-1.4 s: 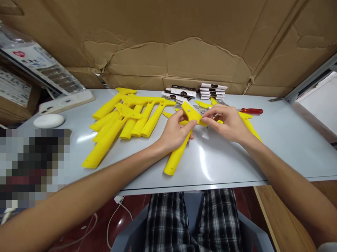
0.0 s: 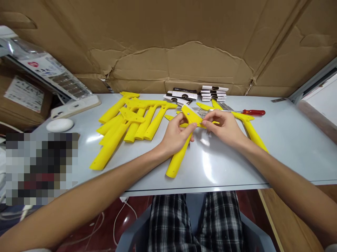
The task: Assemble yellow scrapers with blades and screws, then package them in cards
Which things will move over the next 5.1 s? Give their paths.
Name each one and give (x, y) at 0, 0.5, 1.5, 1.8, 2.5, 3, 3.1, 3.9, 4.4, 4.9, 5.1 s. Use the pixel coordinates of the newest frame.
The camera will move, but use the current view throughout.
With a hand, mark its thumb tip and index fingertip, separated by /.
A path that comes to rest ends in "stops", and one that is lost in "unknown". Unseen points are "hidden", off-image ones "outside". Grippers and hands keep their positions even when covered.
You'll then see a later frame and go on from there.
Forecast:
yellow scraper with blade: (182, 146) (182, 146) (182, 146) (182, 146) (183, 146) (182, 146) (183, 146) (179, 133) (177, 132) (182, 121) (184, 122)
left hand: (201, 124)/(195, 121) (203, 125)/(196, 122) (198, 124)/(196, 121) (198, 124)/(195, 121) (198, 124)/(196, 121) (198, 125)/(196, 121) (198, 124)/(196, 121) (199, 123)/(196, 117) (196, 123)/(191, 115) (190, 123)/(194, 115) (192, 123)/(197, 115)
right hand: (200, 123)/(204, 123) (200, 124)/(204, 122) (202, 125)/(200, 125) (202, 125)/(201, 123) (202, 123)/(204, 123) (201, 124)/(205, 123) (203, 122)/(206, 122) (236, 113)/(234, 108) (237, 113)/(233, 110) (251, 104)/(253, 100) (249, 105)/(250, 101)

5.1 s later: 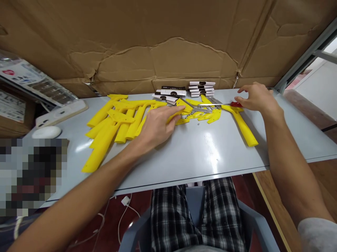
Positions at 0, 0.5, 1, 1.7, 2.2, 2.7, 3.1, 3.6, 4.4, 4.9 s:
yellow scraper with blade: (173, 118) (179, 134) (174, 131) (174, 132) (176, 135) (179, 142) (180, 142) (181, 141) (177, 135) (177, 134)
left hand: (181, 119)/(185, 110) (193, 120)/(191, 114) (186, 117)/(182, 110) (187, 118)/(183, 112) (189, 121)/(186, 114) (196, 127)/(192, 122) (195, 128)/(193, 123) (195, 127)/(192, 121) (188, 118)/(186, 113) (188, 118)/(186, 113)
right hand: (236, 97)/(237, 93) (197, 117)/(196, 113) (202, 114)/(199, 111) (210, 113)/(206, 117) (208, 106)/(206, 108) (193, 115)/(194, 116) (191, 115)/(194, 117) (193, 109)/(197, 111) (237, 104)/(239, 99) (236, 106)/(236, 103)

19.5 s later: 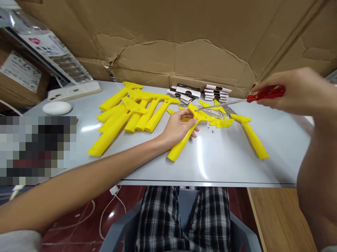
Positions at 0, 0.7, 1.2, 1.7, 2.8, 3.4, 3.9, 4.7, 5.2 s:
yellow scraper with blade: (185, 136) (186, 134) (186, 133) (191, 125) (210, 124) (209, 122) (218, 118) (225, 107) (222, 107)
red-handled screwdriver: (256, 96) (247, 109) stops
black and white packaging card: (188, 92) (188, 92) (188, 92) (188, 92) (188, 92) (203, 90) (198, 96) (201, 104) (202, 115)
left hand: (198, 119)/(198, 116) (201, 120)/(198, 114) (199, 117)/(197, 113) (196, 111)/(189, 109) (204, 82)/(202, 76) (214, 89)/(212, 80) (203, 102)/(193, 104) (203, 117)/(202, 115) (201, 115)/(202, 112)
right hand: (261, 102)/(256, 93) (247, 111)/(245, 109) (245, 106)/(244, 103) (184, 138)/(194, 132) (207, 116)/(205, 119) (210, 116)/(210, 117) (218, 109)/(217, 110) (225, 95)/(220, 103) (219, 100)/(216, 106)

